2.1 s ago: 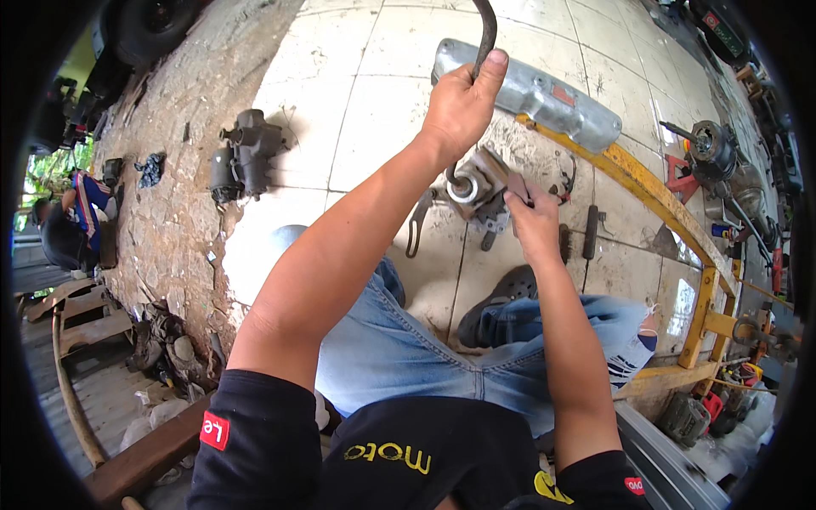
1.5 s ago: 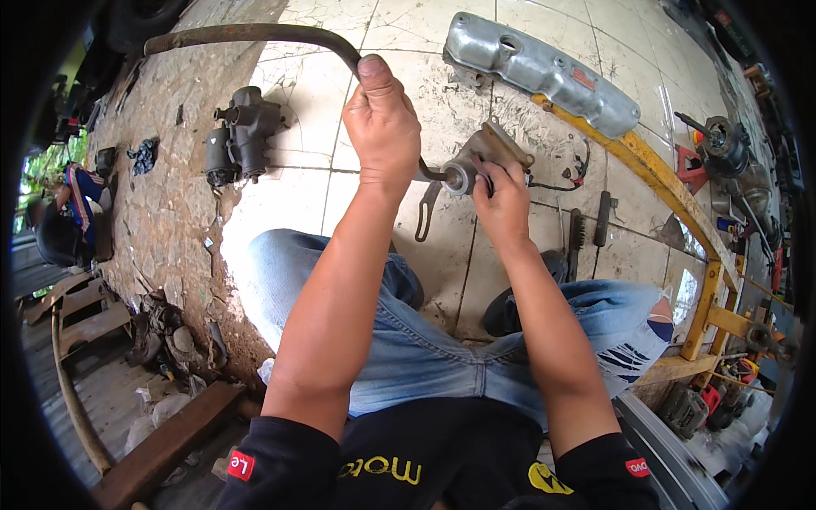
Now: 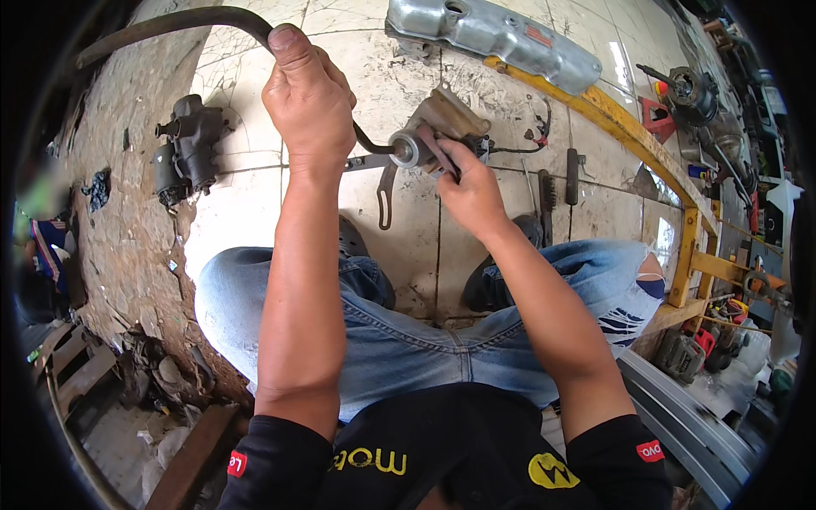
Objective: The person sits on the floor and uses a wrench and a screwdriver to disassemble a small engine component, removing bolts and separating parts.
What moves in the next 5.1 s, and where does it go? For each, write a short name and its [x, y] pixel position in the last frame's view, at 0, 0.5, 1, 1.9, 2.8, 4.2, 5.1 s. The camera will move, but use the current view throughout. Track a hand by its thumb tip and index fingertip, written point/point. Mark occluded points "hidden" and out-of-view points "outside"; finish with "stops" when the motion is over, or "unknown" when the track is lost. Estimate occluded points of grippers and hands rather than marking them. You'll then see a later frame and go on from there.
bent gear shift lever with metal base: [418, 138] [417, 139] [404, 178] [423, 132] [411, 129] [411, 125] [381, 163]
folded reddish-brown sandpaper: [436, 149] [465, 138] [439, 149] [512, 119] [484, 124] [410, 124] [485, 122]
left hand: [270, 28]/[320, 74] [270, 52]/[328, 78] [275, 81]/[322, 111] [267, 56]/[312, 86] [269, 36]/[313, 78] [336, 39]/[359, 85] [323, 55]/[342, 103]
right hand: [446, 171]/[439, 141] [475, 157]/[475, 137] [445, 177]/[438, 137] [510, 143]/[512, 110] [487, 153]/[484, 118] [421, 175]/[416, 125] [485, 147]/[482, 125]

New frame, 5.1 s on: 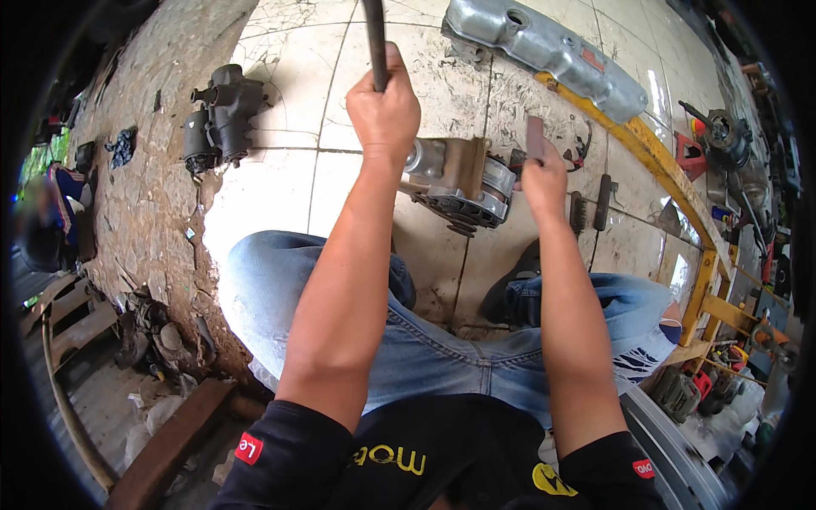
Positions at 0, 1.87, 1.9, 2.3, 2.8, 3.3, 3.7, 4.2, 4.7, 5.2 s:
bent gear shift lever with metal base: [436, 163] [358, 69] [358, 71] [358, 76] [363, 69] [364, 67] [366, 70] [376, 72] [481, 142] [499, 163]
folded reddish-brown sandpaper: [534, 138] hidden hidden hidden hidden [521, 237] stops
alternator with bracket and wires: [477, 199] [451, 217] [451, 217] [455, 221] [454, 219] [464, 152] [467, 158] [474, 172] [510, 197] [510, 197]
left hand: [393, 43]/[404, 95] outside/[326, 5] outside/[325, 6] outside/[318, 13] outside/[334, 11] outside/[341, 6] outside/[335, 8] outside outside/[454, 60] [513, 33]/[491, 88]
right hand: [532, 163]/[530, 140] [467, 249]/[460, 185] [466, 251]/[457, 187] [470, 252]/[454, 195] [468, 250]/[455, 197] [486, 195]/[466, 146] [483, 194]/[486, 134] [479, 201]/[498, 143] [555, 185]/[565, 180] [525, 222]/[533, 225]

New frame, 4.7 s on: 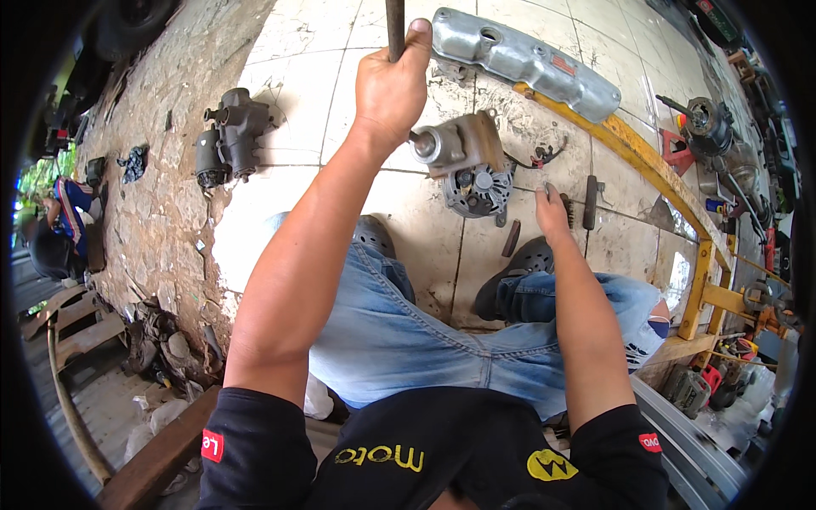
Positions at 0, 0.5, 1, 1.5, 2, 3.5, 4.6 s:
bent gear shift lever with metal base: [446, 143] [467, 161] [477, 158] [455, 172] [460, 176] [441, 175] [462, 43]
folded reddish-brown sandpaper: [511, 238] [511, 238] [513, 234] [498, 172] [481, 170] hidden hidden
left hand: [421, 24]/[419, 78] [469, 51]/[455, 98] [520, 78]/[503, 112] [494, 50]/[495, 79] [512, 66]/[499, 121] [480, 38]/[463, 85] [488, 25]/[474, 76]
right hand: [537, 188]/[548, 183] [514, 228]/[523, 231] [510, 234]/[518, 234] [504, 163]/[501, 160] [491, 201]/[479, 163] [467, 216]/[461, 181] [475, 216]/[466, 183]

